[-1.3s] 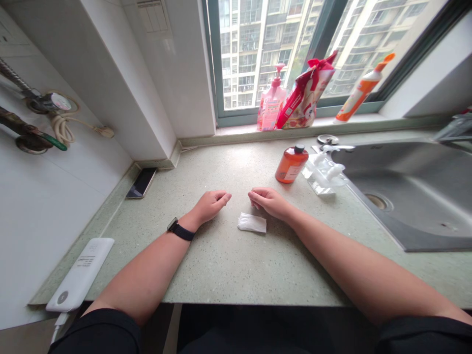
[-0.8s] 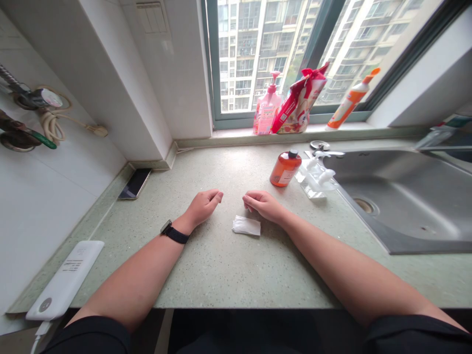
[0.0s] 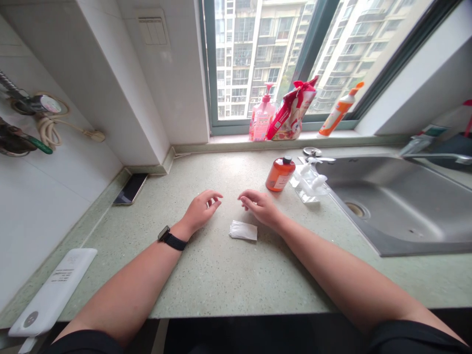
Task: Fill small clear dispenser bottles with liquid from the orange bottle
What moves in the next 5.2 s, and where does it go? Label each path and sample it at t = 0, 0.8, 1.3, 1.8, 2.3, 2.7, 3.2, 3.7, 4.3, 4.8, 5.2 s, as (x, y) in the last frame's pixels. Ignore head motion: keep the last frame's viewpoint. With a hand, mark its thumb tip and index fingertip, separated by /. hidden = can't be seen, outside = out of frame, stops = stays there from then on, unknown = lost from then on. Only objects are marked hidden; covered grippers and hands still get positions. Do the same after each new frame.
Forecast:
orange bottle: (280, 175) (279, 175) (249, 180) (220, 193) (218, 191) (217, 191) (218, 190) (216, 189) (218, 192) (214, 188) (211, 186)
small black bottle cap: (287, 160) (273, 161) (263, 162) (232, 181) (228, 181) (229, 182) (231, 181) (229, 182) (232, 182) (274, 157) (270, 182)
left hand: (220, 202)/(222, 202) (217, 203)/(221, 198) (217, 199)/(215, 185) (226, 208)/(216, 185) (223, 204)/(214, 183) (222, 203)/(213, 183) (220, 201)/(212, 181) (219, 201)/(211, 181) (222, 203)/(214, 183) (218, 199)/(209, 183) (217, 199)/(207, 184)
right hand: (241, 197)/(240, 199) (281, 160)/(283, 154) (254, 167)/(260, 168) (226, 186)/(234, 186) (229, 187)/(223, 180) (229, 188)/(226, 179) (228, 185)/(231, 180) (230, 185)/(222, 184) (236, 179)/(225, 185) (272, 162)/(268, 159) (270, 187)/(267, 181)

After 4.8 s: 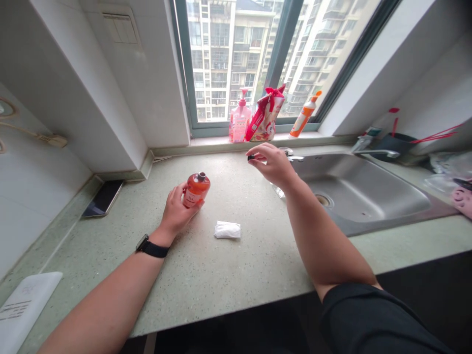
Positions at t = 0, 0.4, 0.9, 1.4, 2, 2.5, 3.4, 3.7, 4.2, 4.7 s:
small black bottle cap: (250, 157) (250, 181) (249, 182) stops
clear square dispenser bottle: (283, 186) (283, 186) (283, 186) (283, 186) (283, 180) (228, 205) (224, 210) stops
white dispenser pump with tube: (292, 178) (292, 178) (292, 178) (294, 176) (296, 174) (233, 196) (226, 200) stops
left hand: (201, 201)/(191, 186) (200, 201)/(189, 187) (202, 202)/(189, 186) (187, 197)/(179, 182) (198, 209)/(198, 216) (217, 215)/(212, 203) (225, 216)/(218, 198) stops
right hand: (249, 162)/(246, 160) (250, 186)/(247, 180) (248, 187)/(246, 179) (286, 173)/(311, 156) (281, 181)/(300, 164) (229, 212)/(230, 189) (221, 206)/(222, 201) stops

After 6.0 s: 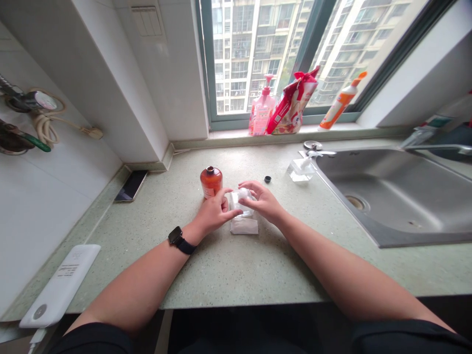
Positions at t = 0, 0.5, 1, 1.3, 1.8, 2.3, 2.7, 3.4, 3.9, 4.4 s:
white dispenser pump with tube: (243, 194) (245, 191) (254, 184) (262, 181) (264, 188) (267, 191) (289, 182) (284, 184) stops
left hand: (243, 212)/(234, 194) (243, 212)/(234, 194) (243, 212)/(234, 194) (242, 212)/(234, 194) (242, 212)/(234, 194) (242, 212)/(234, 194) (240, 212)/(234, 195) (240, 212)/(234, 196) (241, 212)/(234, 195) (210, 190)/(199, 177)
right hand: (238, 201)/(238, 192) (241, 198)/(237, 191) (249, 191)/(245, 180) (258, 188)/(256, 177) (263, 193)/(262, 186) (267, 195)/(263, 189) (283, 185)/(286, 181) (282, 190)/(285, 185) (270, 189)/(268, 178) (246, 216)/(244, 194)

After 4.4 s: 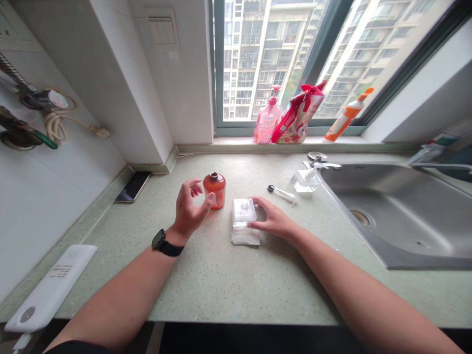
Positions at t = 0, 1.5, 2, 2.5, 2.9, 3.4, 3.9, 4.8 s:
clear square dispenser bottle: (244, 213) (253, 172) (252, 176) (252, 179) (253, 179) (254, 178) stops
left hand: (213, 197)/(202, 183) (222, 200)/(210, 182) (223, 204)/(215, 183) (223, 204)/(216, 183) (224, 205)/(217, 183) (226, 206)/(218, 185) stops
right hand: (248, 225)/(246, 202) (254, 184)/(258, 162) (252, 188)/(253, 167) (253, 190)/(249, 169) (253, 190)/(249, 168) (254, 189)/(250, 166) (256, 187)/(251, 167) (255, 183)/(249, 162)

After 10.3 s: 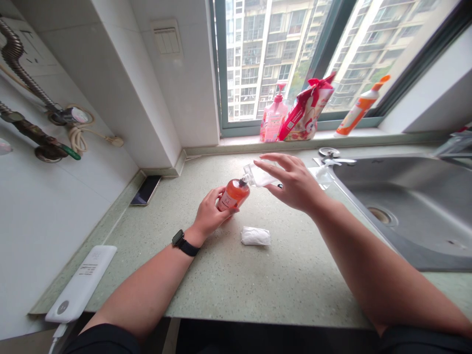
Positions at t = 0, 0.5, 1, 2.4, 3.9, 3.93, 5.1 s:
right hand: (266, 181)/(252, 162) (266, 181)/(251, 162) (268, 180)/(251, 163) (268, 180)/(251, 164) (267, 181)/(246, 163) (268, 181)/(246, 164) (265, 180)/(241, 164)

